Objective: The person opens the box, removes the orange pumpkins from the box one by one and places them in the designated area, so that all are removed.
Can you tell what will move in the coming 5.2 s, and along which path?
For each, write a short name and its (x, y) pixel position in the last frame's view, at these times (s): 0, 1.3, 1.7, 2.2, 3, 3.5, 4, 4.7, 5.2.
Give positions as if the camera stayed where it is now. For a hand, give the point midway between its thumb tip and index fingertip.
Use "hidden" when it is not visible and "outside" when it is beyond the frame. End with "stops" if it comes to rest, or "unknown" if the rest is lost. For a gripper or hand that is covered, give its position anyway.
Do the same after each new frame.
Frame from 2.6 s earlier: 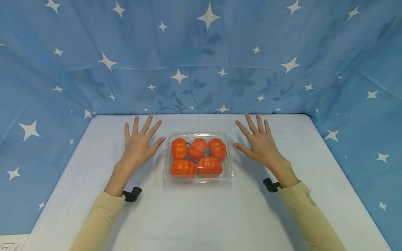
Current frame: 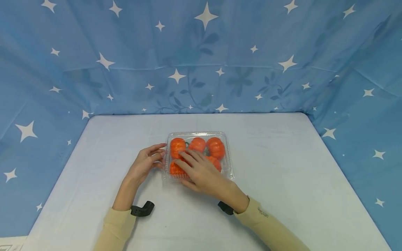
right hand: (180, 171) (177, 171) (178, 171) (178, 171) (185, 171) (194, 170) (204, 170) (222, 162) (222, 164)

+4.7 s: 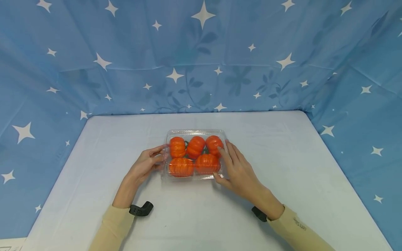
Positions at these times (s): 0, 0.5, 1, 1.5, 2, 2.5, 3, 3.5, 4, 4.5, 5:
clear plastic clamshell box: (195, 155) (195, 155) (195, 155) (194, 155) (194, 154) (193, 152) (191, 147) (191, 146) (190, 151) (190, 156) (190, 159)
right hand: (220, 162) (221, 163) (223, 164) (225, 163) (225, 158) (228, 132) (225, 117) (221, 114) (220, 118) (219, 123) (220, 131)

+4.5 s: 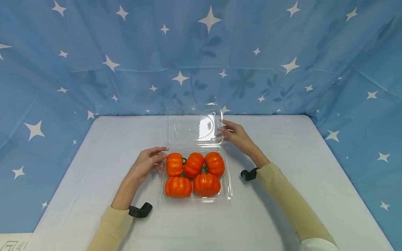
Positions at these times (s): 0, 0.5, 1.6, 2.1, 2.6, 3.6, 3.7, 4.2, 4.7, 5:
small orange pumpkin: (214, 163) (214, 163) (214, 163) (214, 163) (214, 165) (215, 163) (216, 161) (220, 161) (222, 156) (225, 150)
right hand: (223, 125) (224, 133) (225, 142) (218, 159) (216, 168) (216, 165) (218, 164) (225, 162) (228, 157) (232, 152)

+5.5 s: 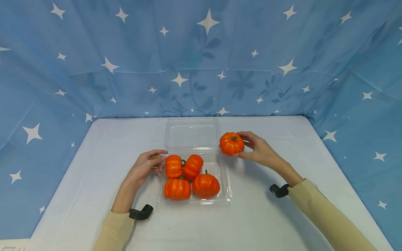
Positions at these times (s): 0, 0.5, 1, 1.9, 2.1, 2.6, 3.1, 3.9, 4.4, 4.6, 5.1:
small orange pumpkin: (232, 144) (234, 138) stops
right hand: (239, 145) (242, 139) (244, 137) (242, 136) (242, 136) (243, 136) (248, 140) (239, 151) (225, 163) (221, 167) (213, 173)

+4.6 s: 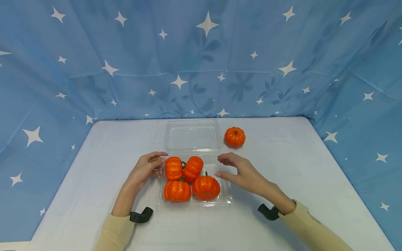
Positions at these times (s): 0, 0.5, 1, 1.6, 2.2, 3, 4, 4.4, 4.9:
small orange pumpkin: (206, 188) (206, 188) (205, 190) (203, 191) (202, 191) (206, 188) (210, 179) (212, 176) (219, 168)
right hand: (221, 168) (213, 174) (209, 179) (206, 190) (203, 191) (208, 189) (212, 182) (216, 178) (224, 170)

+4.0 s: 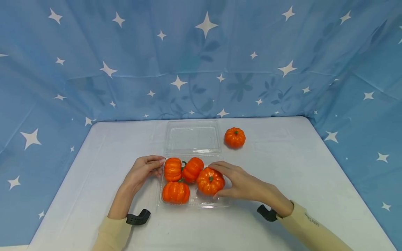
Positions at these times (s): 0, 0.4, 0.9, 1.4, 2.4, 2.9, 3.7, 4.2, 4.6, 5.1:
small orange pumpkin: (210, 181) (212, 177) (219, 169) (230, 159) (253, 146) (257, 142) (256, 139) stops
right hand: (212, 184) (216, 179) (224, 171) (235, 161) (259, 147) (263, 143) (262, 139) (260, 140) stops

